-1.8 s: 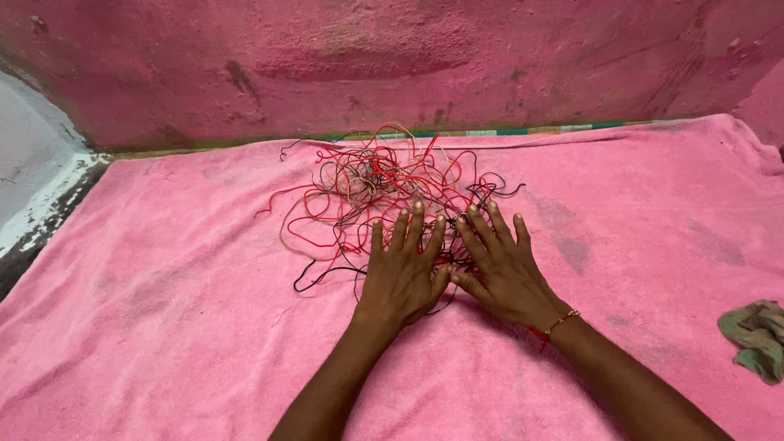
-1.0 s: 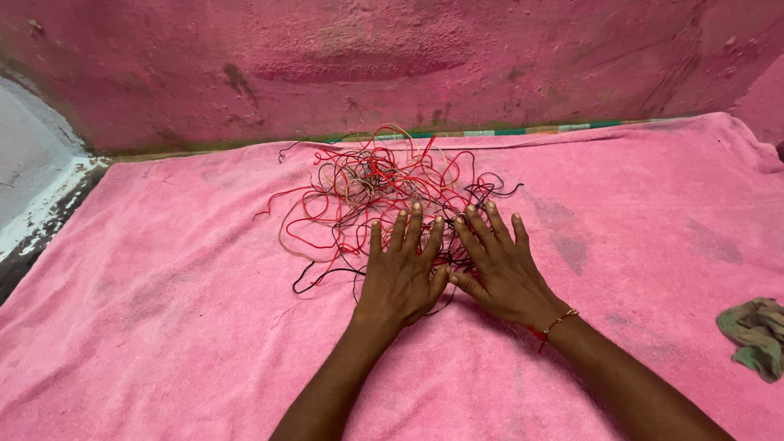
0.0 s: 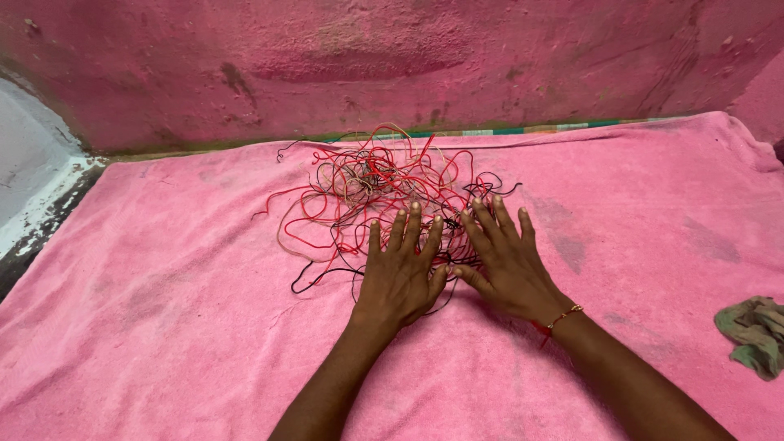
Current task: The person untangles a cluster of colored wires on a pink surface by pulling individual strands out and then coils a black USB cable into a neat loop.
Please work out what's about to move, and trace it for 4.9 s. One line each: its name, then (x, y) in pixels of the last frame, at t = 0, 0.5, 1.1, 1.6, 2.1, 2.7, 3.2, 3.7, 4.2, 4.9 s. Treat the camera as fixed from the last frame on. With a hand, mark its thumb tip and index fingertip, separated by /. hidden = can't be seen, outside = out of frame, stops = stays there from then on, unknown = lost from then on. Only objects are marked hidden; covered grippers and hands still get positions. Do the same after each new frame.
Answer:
black USB cable: (461, 243) (461, 243) (461, 243) (461, 243) (478, 224) (501, 206) (495, 203) (493, 232) (509, 218) (495, 229)
left hand: (447, 267)/(437, 216) (450, 265)/(440, 215) (447, 268)/(440, 216) (446, 270)/(451, 220) (445, 273)/(454, 226) (442, 276)/(446, 236) (475, 273)/(469, 214) (447, 241)/(452, 237) (402, 218)/(409, 210) (393, 229)/(408, 227)
right hand: (452, 272)/(465, 211) (455, 270)/(466, 209) (489, 236)/(488, 194) (503, 235)/(500, 218) (496, 240)/(490, 228) (541, 199)/(545, 196) (541, 207)/(529, 206) (504, 226)/(497, 229) (559, 203)/(549, 202) (522, 226)/(555, 163)

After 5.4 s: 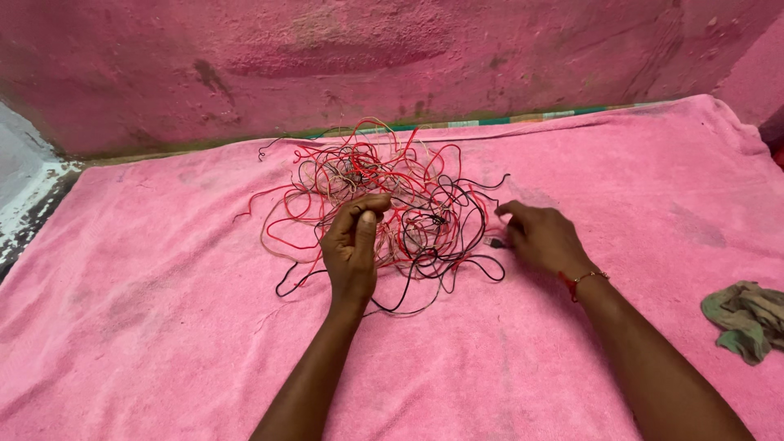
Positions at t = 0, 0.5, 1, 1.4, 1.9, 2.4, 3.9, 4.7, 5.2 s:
black USB cable: (456, 230) (468, 220) (469, 227) (466, 196) (475, 239) (485, 202) (546, 148) (455, 194) (456, 193)
left hand: (369, 212)/(383, 203) (396, 235)/(377, 178) (449, 201)/(454, 195) (419, 171)/(422, 167) (491, 217)/(503, 198) (443, 227)/(453, 188) (424, 210)/(426, 196) (418, 211)/(417, 195) (410, 212)/(415, 191)
right hand: (502, 231)/(501, 216) (541, 189)/(531, 179) (540, 232)/(521, 231) (601, 193)/(583, 198) (480, 220)/(472, 201) (518, 197)/(509, 190) (600, 99)/(576, 104) (459, 190)/(465, 185) (461, 184)/(458, 170)

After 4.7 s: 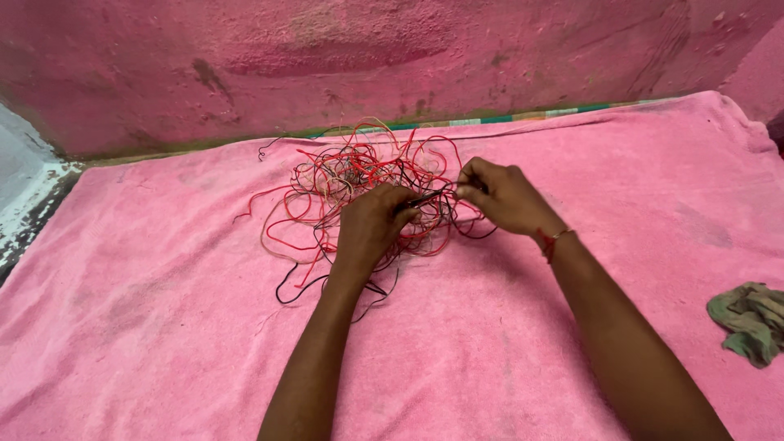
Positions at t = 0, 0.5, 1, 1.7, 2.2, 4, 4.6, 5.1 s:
black USB cable: (456, 196) (457, 195) (528, 146) (630, 116) (588, 150) (688, 155) (487, 173) (460, 211)
left hand: (419, 213)/(418, 197) (411, 214)/(415, 194) (377, 204)/(394, 184) (365, 208)/(375, 177) (456, 224)/(462, 203) (391, 199)/(393, 186) (458, 202)/(449, 163) (450, 210)/(457, 197)
right hand: (460, 192)/(466, 187) (462, 186)/(459, 172) (569, 129)/(576, 114) (677, 91)/(691, 82) (593, 110)/(582, 112) outside/(781, 71) (487, 146)/(467, 137) (456, 193)/(436, 168)

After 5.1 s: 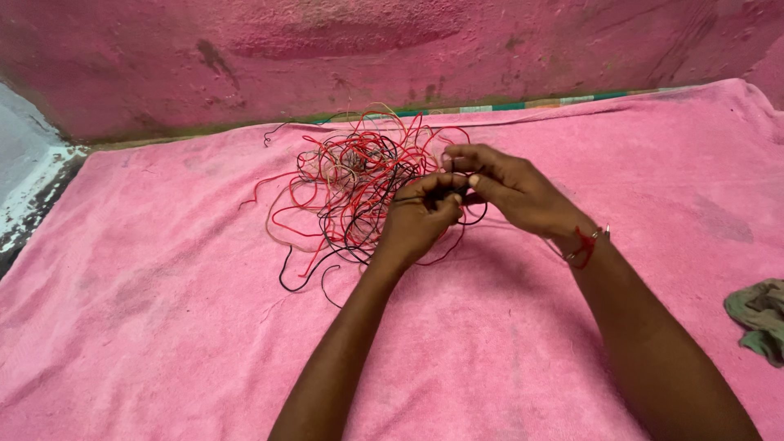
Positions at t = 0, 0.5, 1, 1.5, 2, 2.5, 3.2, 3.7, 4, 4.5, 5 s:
black USB cable: (472, 198) (504, 222) (535, 194) (499, 213) (518, 194) (519, 197) (505, 192) (493, 193) (489, 191) (473, 194) (454, 203)
left hand: (460, 197)/(468, 184) (455, 190)/(464, 202) (406, 168)/(419, 185) (449, 182)/(445, 174) (446, 184)/(452, 174) (412, 163)/(436, 164) (452, 192)/(466, 201) (448, 184)/(459, 196) (445, 179)/(458, 185) (429, 172)/(441, 170) (413, 162)/(432, 166)
right hand: (468, 179)/(447, 153) (509, 185)/(461, 153) (617, 116)/(603, 92) (478, 203)/(460, 182) (445, 208)/(440, 203) (449, 226)/(438, 228) (467, 186)/(470, 194) (461, 180)/(459, 180) (460, 174)/(453, 175) (451, 196)/(441, 182) (431, 219)/(426, 206)

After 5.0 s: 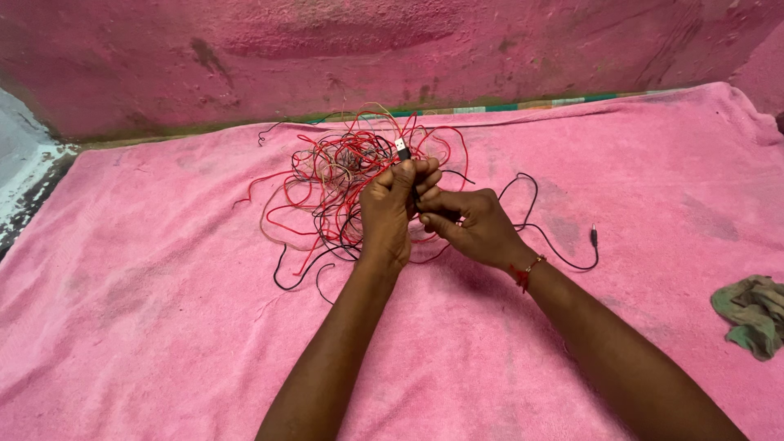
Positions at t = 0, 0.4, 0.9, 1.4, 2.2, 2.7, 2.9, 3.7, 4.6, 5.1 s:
black USB cable: (447, 202) (443, 206) (461, 201) (469, 218) (430, 191) (411, 192) (420, 191) (465, 216) (446, 188) (430, 185)
left hand: (406, 162)/(425, 166) (409, 161)/(428, 165) (455, 201)/(467, 211) (467, 226)/(472, 233) (422, 179)/(438, 171) (394, 159)/(409, 153) (414, 166)/(433, 165) (453, 226)/(460, 237) (435, 190)/(451, 192) (424, 179)/(440, 179)
right hand: (424, 218)/(420, 205) (438, 226)/(433, 227) (461, 204)/(455, 209) (459, 198)/(476, 213) (436, 198)/(438, 184) (428, 230)/(425, 222) (446, 220)/(435, 211) (469, 189)/(480, 205) (460, 179)/(470, 184) (438, 189)/(440, 177)

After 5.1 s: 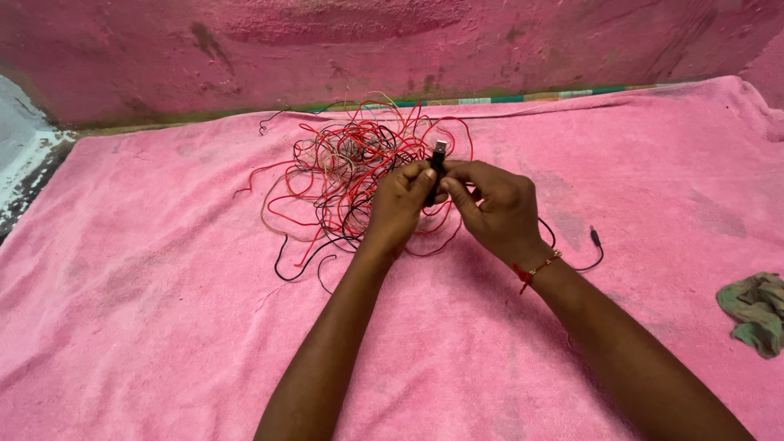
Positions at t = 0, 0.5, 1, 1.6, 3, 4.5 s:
black USB cable: (436, 176) (419, 167) (429, 176) (463, 212) (438, 179) (418, 164)
left hand: (430, 170)/(446, 171) (420, 156)/(428, 142) (426, 162)/(441, 151) (456, 218)/(472, 218) (439, 171)/(458, 164) (413, 155)/(421, 138)
right hand: (445, 181)/(446, 168) (431, 202)/(428, 194) (444, 225)/(437, 233) (485, 161)/(492, 172) (463, 199)/(452, 194) (431, 214)/(426, 220)

